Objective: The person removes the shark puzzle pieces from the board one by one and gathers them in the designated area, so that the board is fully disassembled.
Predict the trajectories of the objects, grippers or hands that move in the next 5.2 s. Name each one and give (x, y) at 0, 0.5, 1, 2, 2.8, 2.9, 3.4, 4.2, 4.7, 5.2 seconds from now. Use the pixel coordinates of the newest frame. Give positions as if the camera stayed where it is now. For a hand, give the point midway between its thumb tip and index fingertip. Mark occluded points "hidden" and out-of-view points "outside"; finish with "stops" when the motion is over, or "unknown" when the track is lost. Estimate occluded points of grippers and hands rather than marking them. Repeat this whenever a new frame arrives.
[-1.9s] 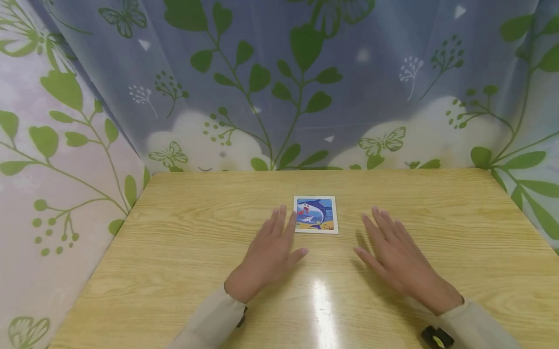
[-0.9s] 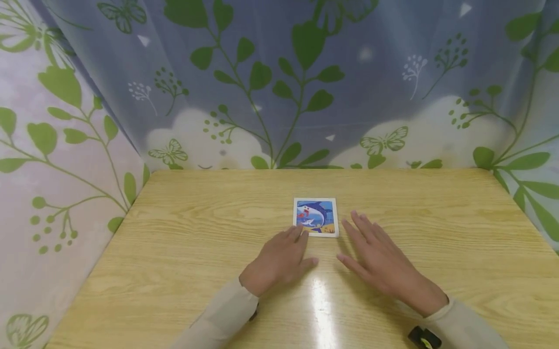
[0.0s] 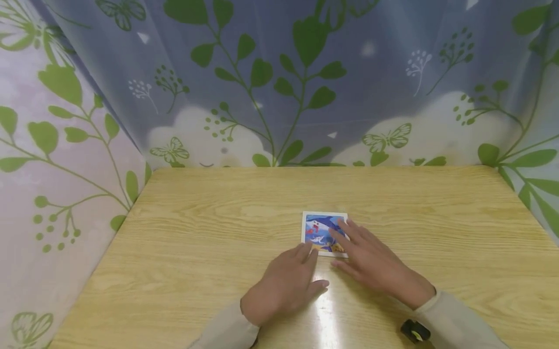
puzzle piece with shark snout: (313, 221) (315, 225) (315, 225) (314, 220) (313, 218) (313, 218) (314, 218) (314, 217) (294, 209) (266, 211)

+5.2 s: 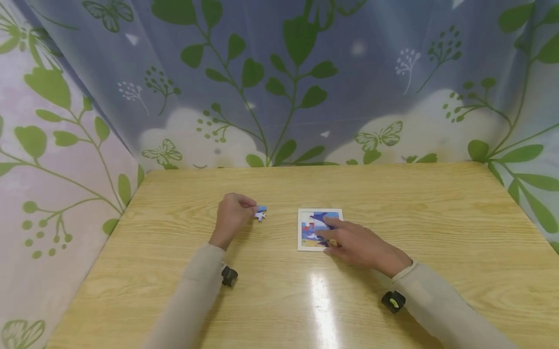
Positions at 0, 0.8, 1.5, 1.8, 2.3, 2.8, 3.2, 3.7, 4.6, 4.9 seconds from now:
puzzle piece with red markings: (307, 229) (307, 229) (308, 230) (308, 229) (308, 227) (305, 225) (282, 224) (261, 229) stops
left hand: (258, 207) (283, 215) (303, 225) (304, 225) (303, 220) (298, 217) (277, 215) (258, 221) (259, 220) (279, 224)

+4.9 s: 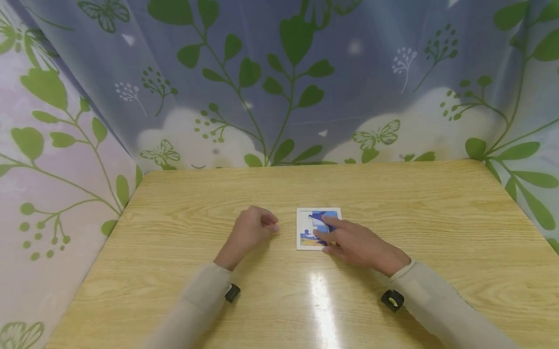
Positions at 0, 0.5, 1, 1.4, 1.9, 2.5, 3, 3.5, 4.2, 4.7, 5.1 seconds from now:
blue and yellow corner puzzle piece: (307, 239) (308, 240) (309, 239) (308, 237) (292, 235) (260, 240) stops
left hand: (278, 224) (303, 236) (303, 236) (302, 233) (287, 229) (256, 236) (253, 239) (255, 238) (285, 222) (311, 216) (313, 217)

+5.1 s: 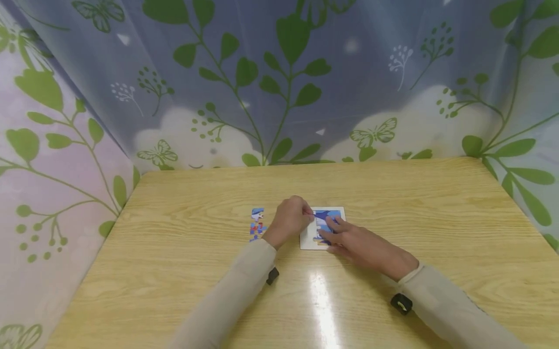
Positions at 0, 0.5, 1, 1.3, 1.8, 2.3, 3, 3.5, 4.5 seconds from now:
dark blue shark fin puzzle piece: (321, 214) (322, 213) (309, 211) (293, 210) (275, 211) stops
left hand: (311, 216) (312, 213) (299, 209) (283, 208) (269, 210) (268, 210) (296, 215) (317, 221) (317, 220)

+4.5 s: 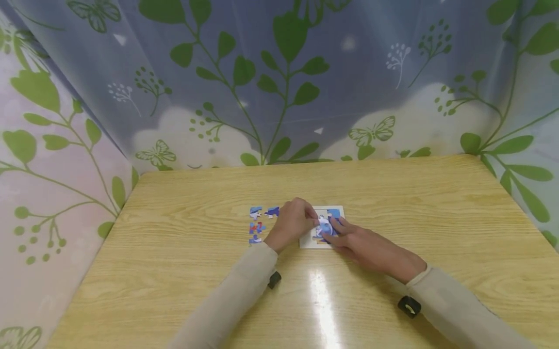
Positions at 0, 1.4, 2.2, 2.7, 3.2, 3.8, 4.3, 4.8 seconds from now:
white and blue shark belly puzzle piece: (323, 225) (279, 222) (274, 226) stops
left hand: (316, 219) (275, 216) (272, 220) (279, 221) (312, 230) stops

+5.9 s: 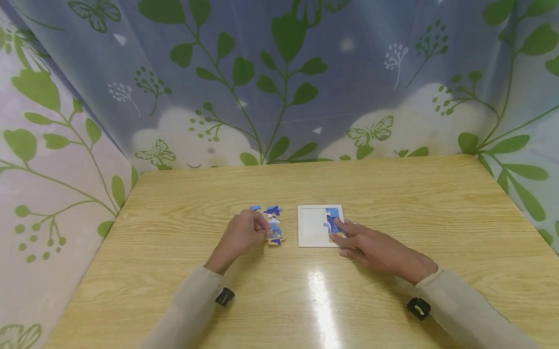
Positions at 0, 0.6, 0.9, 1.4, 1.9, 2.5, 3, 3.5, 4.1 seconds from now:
light blue corner puzzle piece: (332, 212) (332, 212) (332, 212) (332, 212) (332, 212) (333, 213) (332, 212) (317, 210) (292, 208)
left hand: (270, 231) (269, 235) (272, 232) (302, 221) (321, 215) (327, 215) (327, 214) (313, 210) (289, 210)

